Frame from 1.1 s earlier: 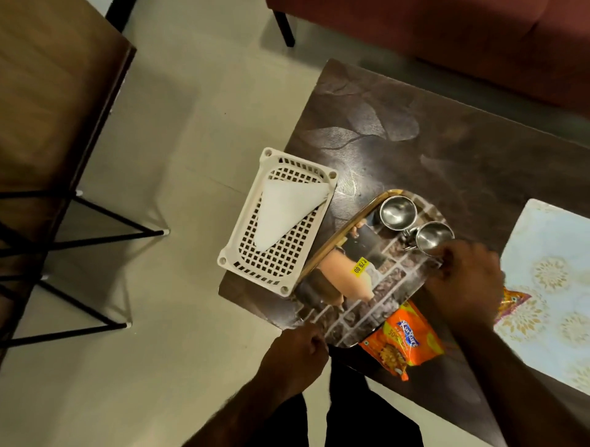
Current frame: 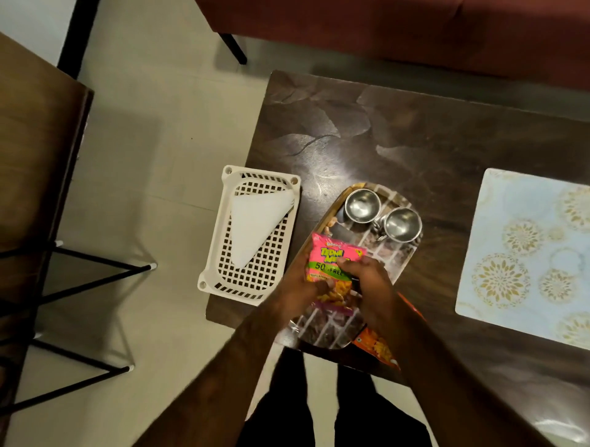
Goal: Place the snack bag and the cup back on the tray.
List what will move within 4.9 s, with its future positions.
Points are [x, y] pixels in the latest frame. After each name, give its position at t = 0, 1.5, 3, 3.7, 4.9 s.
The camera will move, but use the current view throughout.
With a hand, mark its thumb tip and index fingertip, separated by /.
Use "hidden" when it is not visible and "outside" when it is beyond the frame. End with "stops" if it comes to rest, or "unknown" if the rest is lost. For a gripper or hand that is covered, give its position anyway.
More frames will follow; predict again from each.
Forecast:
pink snack bag: [333, 270] [328, 250] stops
orange snack bag: [383, 339] [403, 331] [372, 279] stops
folded white napkin: [255, 221] [255, 221] [255, 221] [257, 216] [317, 333]
left hand: [335, 284]/[329, 257] [397, 356]/[383, 364] [320, 306]/[318, 310] [242, 239]/[240, 225] [319, 353]/[317, 349]
right hand: [334, 263]/[337, 259] [404, 327]/[403, 306] [401, 285]/[391, 277] [256, 243]/[258, 234] [341, 340]/[327, 312]

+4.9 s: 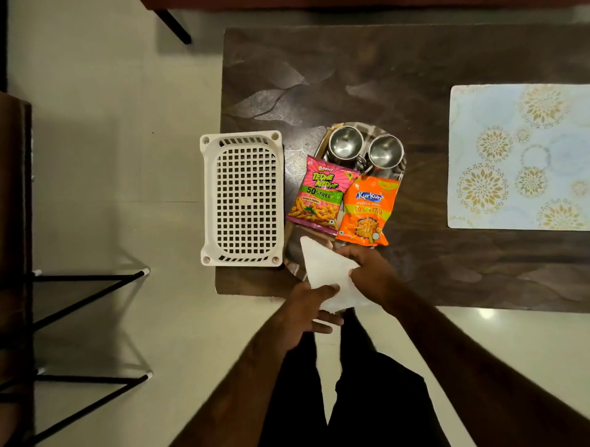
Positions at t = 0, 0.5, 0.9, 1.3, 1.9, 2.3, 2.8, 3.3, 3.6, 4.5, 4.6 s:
steel serving tray: [345, 207] [345, 207] [345, 207] [342, 204] [355, 205] [391, 219] [506, 202] [563, 167] [559, 161] [546, 167] [546, 167]
pink snack bag: [322, 194] [322, 194] [322, 194] [322, 194] [334, 193] [377, 197] [515, 163] [576, 135] [569, 130] [567, 137] [567, 137]
orange snack bag: [367, 210] [367, 210] [367, 210] [367, 210] [380, 211] [420, 233] [537, 225] outside [585, 181] [578, 186] [578, 186]
folded white napkin: [330, 275] [314, 262] [330, 264] [332, 264] [341, 266] [359, 273] [440, 224] [508, 183] [506, 172] stops
small steel cup: [346, 144] [346, 144] [346, 144] [346, 144] [360, 145] [426, 153] outside outside outside outside outside
small steel cup: [384, 153] [384, 153] [384, 153] [384, 153] [397, 160] [459, 182] outside outside outside outside hidden
left hand: [337, 288]/[334, 287] [320, 275]/[314, 275] [316, 269]/[295, 274] [319, 264]/[306, 265] [330, 265]/[314, 267] [346, 265]/[325, 258] [429, 207]/[407, 194] [495, 163]/[482, 152] [497, 155]/[475, 143] [498, 167]/[463, 145] [503, 172]/[465, 152]
right hand: [354, 274]/[335, 255] [341, 259]/[327, 249] [414, 164]/[403, 163] [366, 110]/[362, 122] [380, 124]/[373, 132] [454, 141]/[444, 144] outside outside outside outside outside

